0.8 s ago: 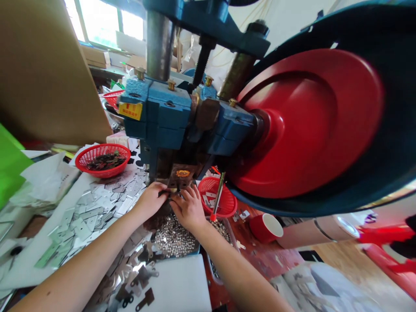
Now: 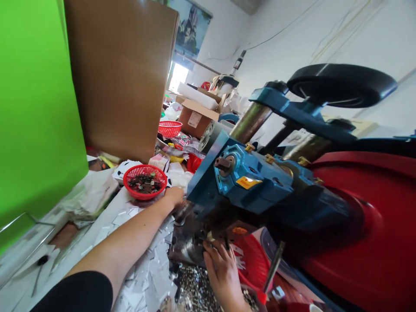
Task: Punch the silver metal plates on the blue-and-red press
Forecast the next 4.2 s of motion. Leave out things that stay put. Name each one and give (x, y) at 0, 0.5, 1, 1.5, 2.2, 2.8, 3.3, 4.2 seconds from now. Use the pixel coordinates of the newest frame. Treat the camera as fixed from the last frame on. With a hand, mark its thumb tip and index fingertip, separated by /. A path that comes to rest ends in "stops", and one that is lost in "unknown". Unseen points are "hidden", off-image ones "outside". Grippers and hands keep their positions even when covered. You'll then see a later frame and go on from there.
left hand: (187, 199)/(185, 194) (185, 203)/(184, 198) (172, 214)/(174, 211) (162, 238)/(164, 234) (174, 207)/(173, 201) (170, 206)/(171, 199) (171, 218)/(172, 210) (195, 253)/(197, 239)

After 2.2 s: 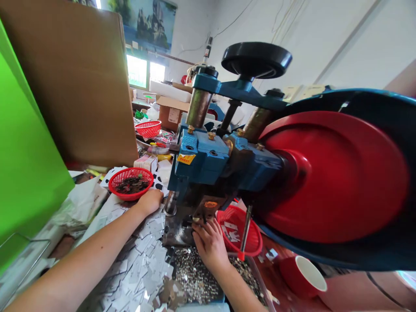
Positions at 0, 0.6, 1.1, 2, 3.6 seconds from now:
left hand: (164, 202)/(163, 196) (160, 201)/(160, 195) (161, 210)/(162, 204) (183, 234)/(185, 223) (190, 244)/(193, 226)
right hand: (196, 232)/(190, 224) (195, 231)/(191, 226) (195, 231)/(191, 226) (199, 232)/(194, 225) (237, 249)/(225, 248)

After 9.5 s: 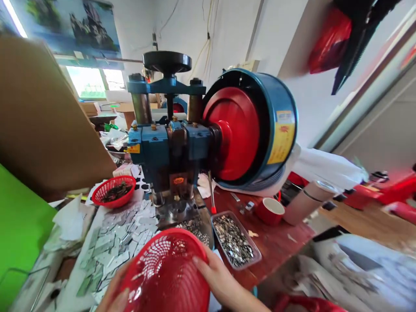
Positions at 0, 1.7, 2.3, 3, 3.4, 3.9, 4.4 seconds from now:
red plastic basket: (168, 276) hidden (219, 195) stops
rectangular silver plate: hidden hidden (158, 234) (166, 216) (172, 206) hidden hidden

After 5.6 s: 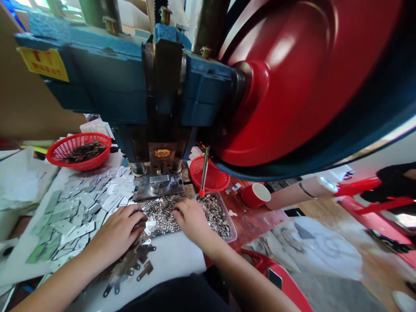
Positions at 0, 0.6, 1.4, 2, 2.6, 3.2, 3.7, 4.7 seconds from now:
small metal tab: hidden hidden (137, 191) (140, 180) (149, 179) (151, 178) (152, 177) hidden
left hand: (141, 224)/(145, 220) (143, 224)/(143, 224) (144, 190)/(144, 188) (149, 177)/(149, 177) (153, 176)/(154, 176) (153, 177)/(156, 174) (154, 177)/(158, 173) (144, 178)/(146, 173)
right hand: (174, 210)/(173, 209) (174, 193)/(171, 189) (170, 178)/(167, 179) (159, 187)/(157, 179) (166, 182)/(160, 177) (161, 184)/(159, 177) (161, 186)/(158, 180) (189, 185)/(184, 183)

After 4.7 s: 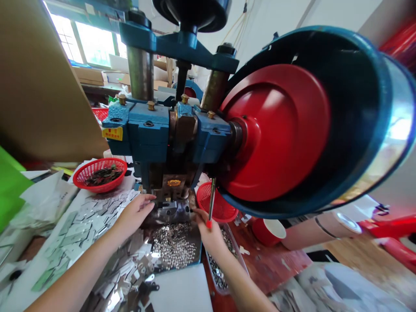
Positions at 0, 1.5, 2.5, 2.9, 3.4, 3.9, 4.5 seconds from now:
rectangular silver plate: hidden hidden hidden (146, 236) (145, 241) (151, 267) (160, 306)
small silver metal piece: hidden hidden hidden hidden (160, 223) (167, 210) hidden
left hand: (154, 203)/(156, 198) (144, 249)/(146, 243) (151, 241)/(148, 242) (148, 225)/(149, 219) (148, 228)/(148, 215) (170, 293)/(181, 285) (165, 219)/(168, 207)
right hand: (196, 213)/(191, 210) (201, 201)/(200, 199) (169, 203)/(169, 203) (168, 214)/(166, 216) (164, 224)/(164, 228) (176, 208)/(173, 203) (170, 202)/(169, 195)

